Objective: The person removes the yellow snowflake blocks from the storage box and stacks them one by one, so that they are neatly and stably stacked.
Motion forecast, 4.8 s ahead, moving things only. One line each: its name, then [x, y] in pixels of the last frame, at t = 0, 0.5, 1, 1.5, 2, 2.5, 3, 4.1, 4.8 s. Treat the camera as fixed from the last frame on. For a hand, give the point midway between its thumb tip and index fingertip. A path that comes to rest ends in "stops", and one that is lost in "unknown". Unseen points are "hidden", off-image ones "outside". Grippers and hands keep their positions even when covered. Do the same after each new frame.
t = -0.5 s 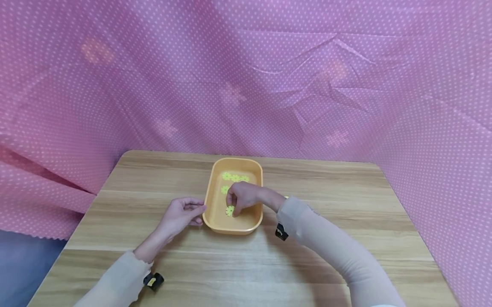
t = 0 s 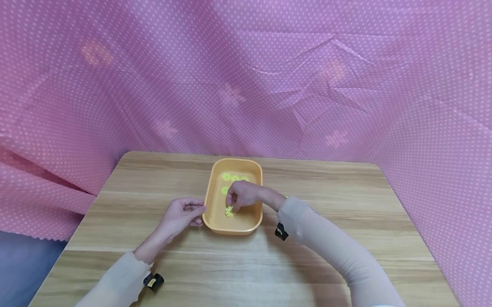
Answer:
yellow snowflake block: [229, 211] [230, 211] [233, 208] [238, 206] [245, 198] [256, 195] [271, 192] [286, 200] [286, 199]
right hand: [228, 209] [228, 207] [231, 205] [237, 204] [245, 196] [256, 192] [271, 189] [285, 197] [285, 196]

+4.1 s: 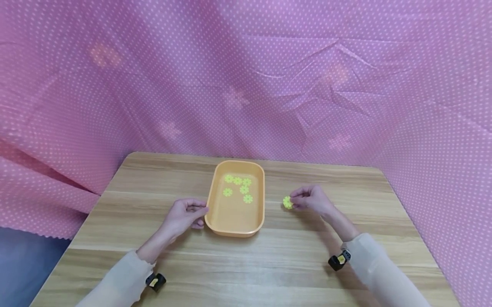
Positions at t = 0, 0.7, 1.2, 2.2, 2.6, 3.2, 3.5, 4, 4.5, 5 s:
right hand: [287, 200] [287, 198] [288, 199] [288, 199] [288, 192] [270, 182] [259, 180] [245, 182] [239, 187] [241, 190]

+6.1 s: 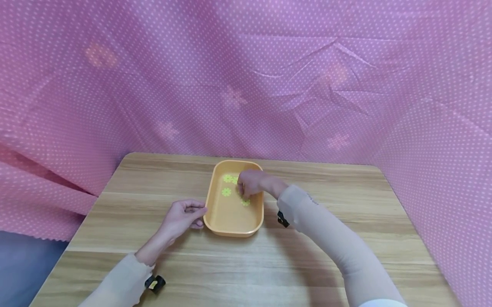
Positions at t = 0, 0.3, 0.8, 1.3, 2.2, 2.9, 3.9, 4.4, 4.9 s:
yellow snowflake block: [245, 202] [240, 204] [233, 203] [229, 203] [227, 204] [228, 205] [232, 198] [243, 194] [258, 193]
right hand: [240, 198] [236, 200] [231, 199] [228, 202] [226, 204] [227, 203] [232, 196] [244, 193] [260, 192]

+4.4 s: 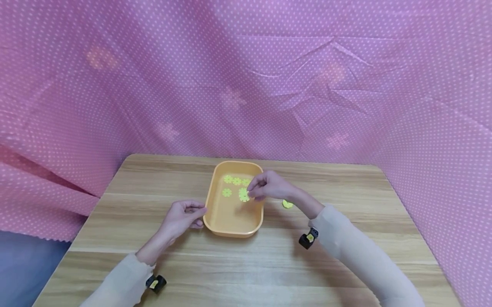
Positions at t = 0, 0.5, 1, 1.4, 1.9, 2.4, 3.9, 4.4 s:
yellow snowflake block: [244, 195] [260, 194] [278, 192] [285, 196] [287, 201] stops
right hand: [246, 194] [262, 193] [279, 193] [287, 195] [288, 199] [287, 200] [280, 189] [263, 185]

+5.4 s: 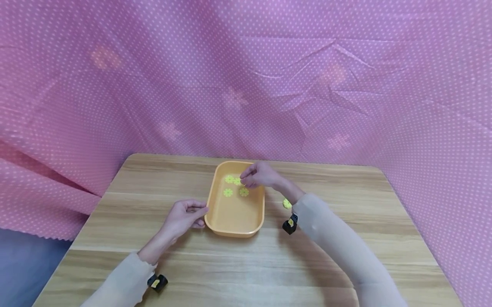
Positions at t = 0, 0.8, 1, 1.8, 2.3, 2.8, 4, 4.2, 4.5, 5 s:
yellow snowflake block: [244, 192] [244, 192] [244, 192] [239, 198] [236, 202] [234, 202] [233, 193] stops
right hand: [239, 180] [238, 185] [239, 186] [237, 194] [234, 200] [233, 203] [231, 192] [231, 191] [232, 190] [235, 189]

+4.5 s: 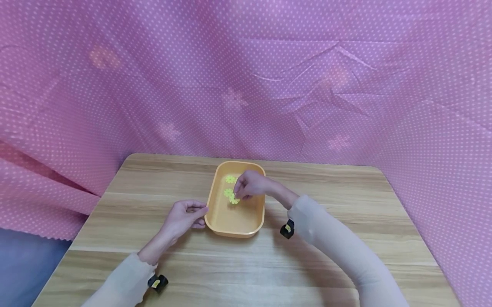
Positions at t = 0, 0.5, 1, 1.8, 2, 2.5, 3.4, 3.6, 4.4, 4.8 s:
yellow snowflake block: [234, 199] [237, 198] [251, 206] [268, 196] [274, 194] [288, 196] [296, 209] stops
left hand: [204, 209] [203, 209] [208, 223] [207, 220] [207, 219] [207, 219] [209, 227] stops
right hand: [233, 196] [236, 195] [250, 203] [268, 194] [274, 192] [288, 195] [296, 207] stops

